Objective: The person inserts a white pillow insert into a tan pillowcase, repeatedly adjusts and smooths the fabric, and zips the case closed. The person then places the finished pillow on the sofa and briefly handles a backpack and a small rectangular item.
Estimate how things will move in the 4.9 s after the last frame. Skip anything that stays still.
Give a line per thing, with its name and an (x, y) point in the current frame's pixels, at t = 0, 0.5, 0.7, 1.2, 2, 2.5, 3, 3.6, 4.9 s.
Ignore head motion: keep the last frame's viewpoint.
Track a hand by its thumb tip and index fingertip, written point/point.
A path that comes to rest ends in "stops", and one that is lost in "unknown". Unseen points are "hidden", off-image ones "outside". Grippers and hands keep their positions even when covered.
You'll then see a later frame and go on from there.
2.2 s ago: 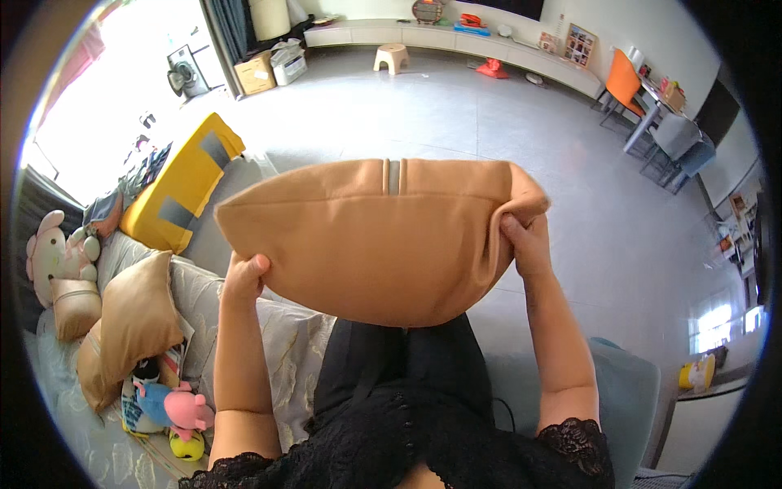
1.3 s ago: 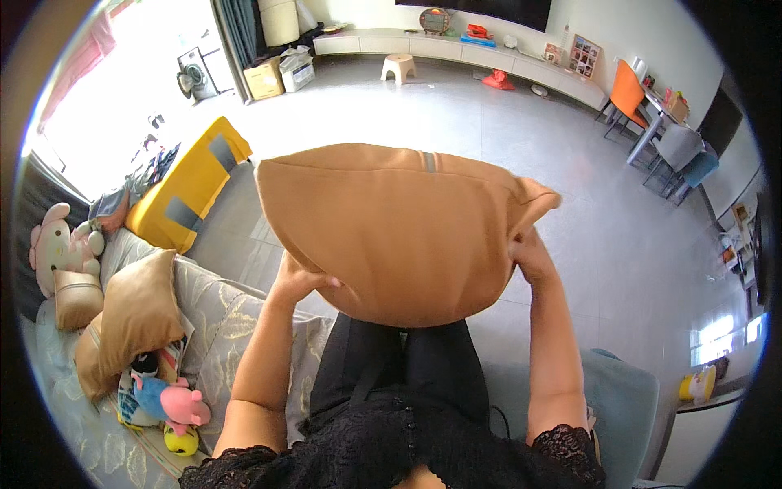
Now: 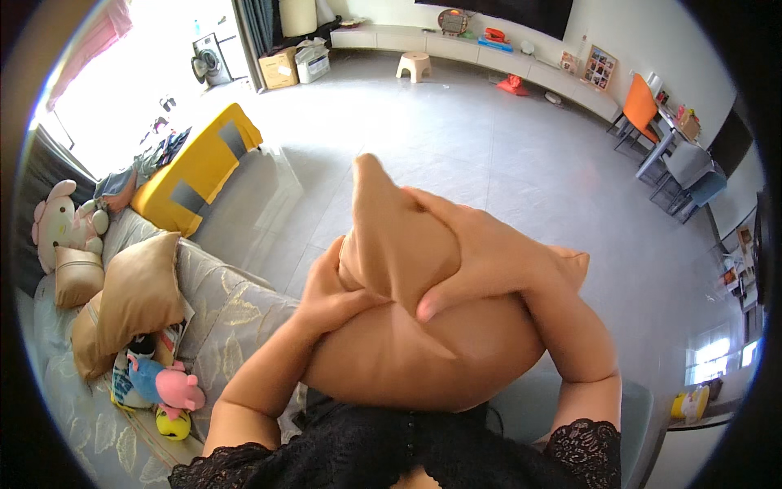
tan pillow with grey stripe: (422, 306) (420, 312) (416, 304) (439, 296) (429, 310) (420, 310) (440, 293) (433, 294) (423, 310)
left hand: (392, 287)/(378, 246) (383, 266)/(376, 260) (390, 263)/(380, 263) (389, 271)/(377, 273) (367, 292)/(358, 297) (349, 284)/(332, 273) (481, 278)/(469, 242) (442, 304)/(421, 256) (366, 287)/(353, 275)
right hand: (423, 311)/(406, 196) (425, 225)/(441, 221) (411, 236)/(431, 205) (405, 290)/(419, 289) (383, 283)/(384, 274) (407, 278)/(408, 253) (478, 260)/(483, 255) (473, 259)/(488, 243) (489, 275)/(508, 256)

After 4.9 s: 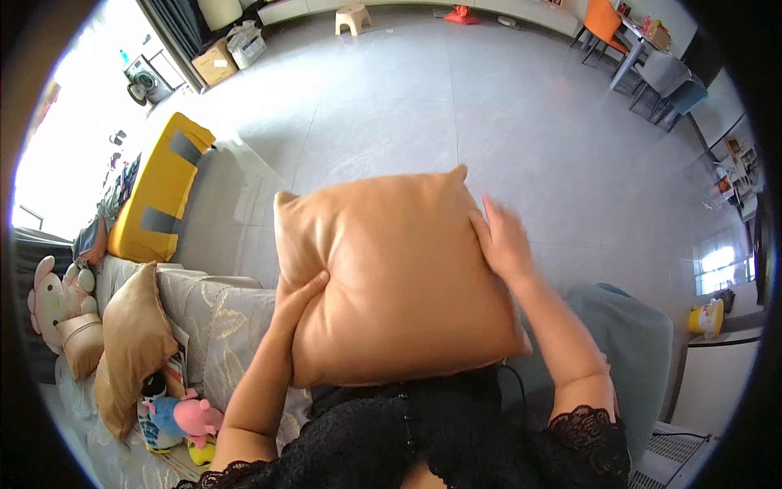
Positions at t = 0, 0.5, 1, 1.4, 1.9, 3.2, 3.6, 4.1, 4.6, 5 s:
tan pillow with grey stripe: (393, 279) (394, 283) (395, 277) (393, 275) (394, 275) (370, 247) (367, 240) (365, 218) (441, 191) (381, 184)
left hand: (325, 270)/(312, 258) (355, 272)/(321, 216) (397, 280)/(378, 231) (399, 288)/(381, 238) (285, 186)/(321, 185) (316, 250)/(337, 250) (269, 248)/(287, 244) (201, 181)/(218, 203) (296, 170)/(278, 178) (267, 116)/(248, 136)
right hand: (458, 222)/(476, 196) (367, 250)/(365, 202) (452, 166)/(468, 131) (429, 149)/(442, 123) (455, 229)/(470, 199) (430, 284)/(420, 228) (462, 234)/(472, 188) (437, 172)/(428, 134) (559, 126)/(569, 97) (503, 143)/(504, 125)

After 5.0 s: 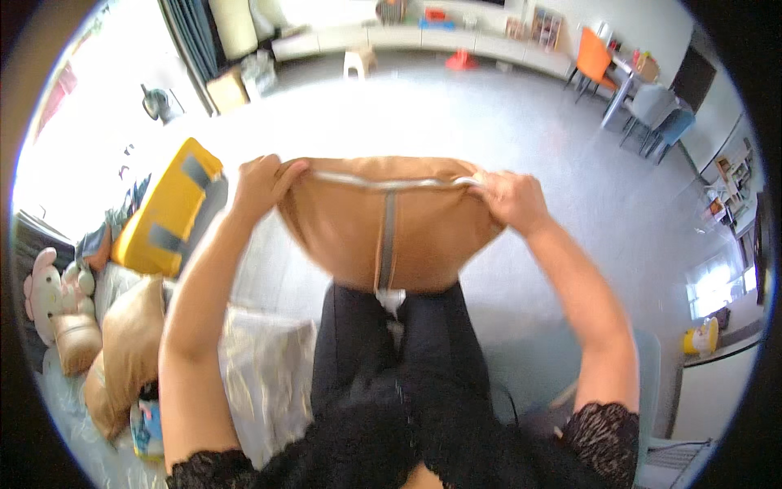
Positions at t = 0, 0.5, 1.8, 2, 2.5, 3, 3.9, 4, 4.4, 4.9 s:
tan pillow with grey stripe: (389, 220) (367, 229) (398, 285) (392, 285) (406, 282) (399, 282) (230, 379) (232, 373) (237, 358) (229, 372)
left hand: (296, 155)/(277, 171) (263, 263)/(251, 269) (430, 311)/(418, 263) (420, 334)/(407, 287) (472, 278)/(459, 235) (436, 271)/(426, 235) (237, 408)/(199, 399) (253, 398)/(215, 387) (252, 356)/(223, 348) (253, 394)/(213, 380)
right hand: (488, 187)/(490, 172) (474, 213)/(471, 204) (419, 276)/(429, 253) (412, 297)/(419, 273) (456, 253)/(461, 240) (441, 240)/(448, 223) (222, 334)/(216, 307) (225, 382)/(205, 356) (235, 346)/(215, 331) (257, 398)/(234, 368)

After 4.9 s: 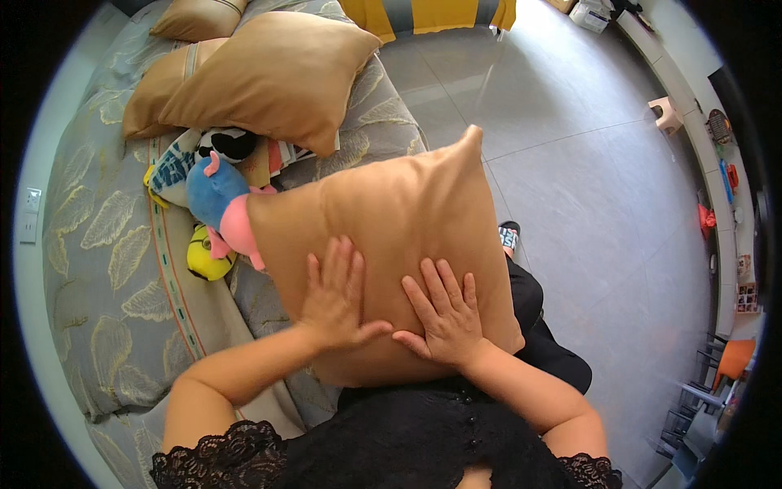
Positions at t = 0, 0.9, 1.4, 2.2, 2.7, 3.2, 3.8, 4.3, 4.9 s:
tan pillow with grey stripe: (391, 263) (399, 252) (405, 245) (403, 249) (403, 260) (411, 262) (630, 217) hidden (596, 400)
left hand: (388, 311)/(358, 244) (398, 276)/(383, 214) (409, 167)/(407, 134) (396, 274)/(377, 219) (399, 270)/(380, 223) (320, 286)/(326, 279) (630, 195)/(592, 172) unknown
right hand: (395, 330)/(408, 274) (403, 248)/(421, 200) (431, 161)/(465, 132) (443, 237)/(459, 190) (427, 279)/(443, 230) (494, 311)/(502, 274) (657, 309)/(639, 297) (723, 109)/(684, 107) (613, 140)/(571, 195)

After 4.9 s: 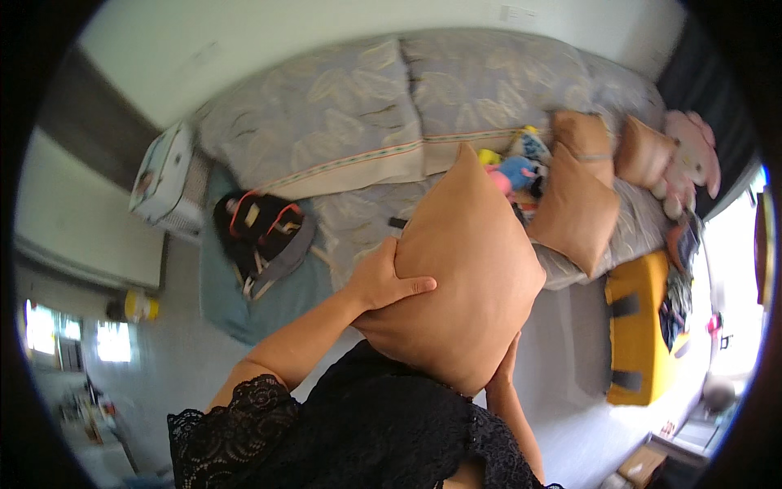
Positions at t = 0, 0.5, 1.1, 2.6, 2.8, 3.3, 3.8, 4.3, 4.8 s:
tan pillow with grey stripe: (452, 275) (364, 303) (341, 190) (349, 167) (354, 168) (352, 166) (357, 219) (335, 150) (341, 174)
left hand: (432, 285)/(406, 247) (316, 295)/(305, 302) (278, 168)/(292, 183) (359, 185)/(365, 158) (366, 184)/(371, 156) (316, 154)/(308, 144) (305, 235)/(306, 237) (290, 216)/(287, 207) (317, 186)/(318, 199)
right hand: (519, 333)/(497, 321) (430, 298)/(430, 313) (381, 157)/(392, 162) (381, 141)/(390, 128) (402, 170)/(414, 165) (408, 128)/(416, 130) (412, 207)/(406, 209) (408, 171)/(407, 164) (380, 167)/(380, 179)

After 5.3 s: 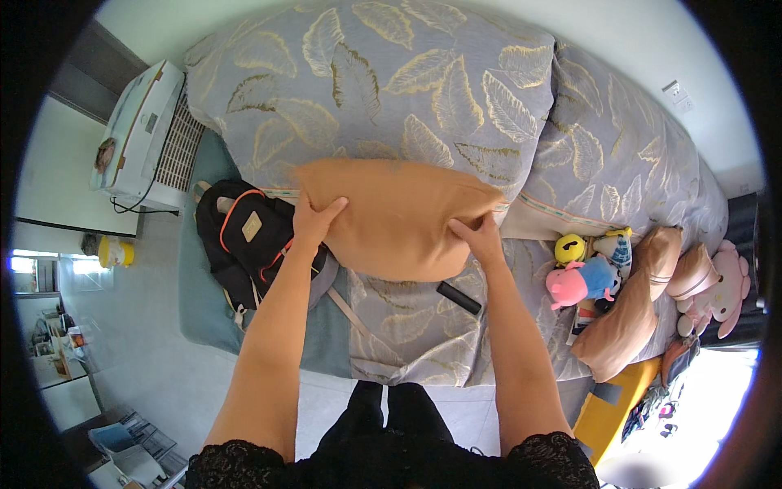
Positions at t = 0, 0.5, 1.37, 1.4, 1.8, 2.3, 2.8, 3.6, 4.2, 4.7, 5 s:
tan pillow with grey stripe: (397, 218) (419, 223) (401, 216) stops
black remote control: (459, 297) (459, 297) (459, 297) (459, 297) (453, 298) (367, 339) (208, 353) (112, 184) (125, 121) (130, 114) (130, 114)
left hand: (344, 200)/(310, 178) (378, 192)/(341, 169) (340, 195)/(312, 172) (339, 202)/(311, 179) (368, 345)/(341, 316) (373, 335)/(365, 319) (237, 332)/(255, 327) (121, 186)/(126, 184) (130, 127)/(128, 126) (224, 220)/(213, 218) (211, 244)/(219, 238)
right hand: (454, 221)/(479, 198) (481, 195)/(496, 198) (489, 242)/(493, 241) (483, 260)/(489, 254) (452, 315)/(461, 303) (376, 358)/(383, 327) (254, 366)/(259, 371) (192, 332)/(199, 318) (155, 301)/(162, 289) (204, 353)/(213, 348) (240, 345)/(250, 341)

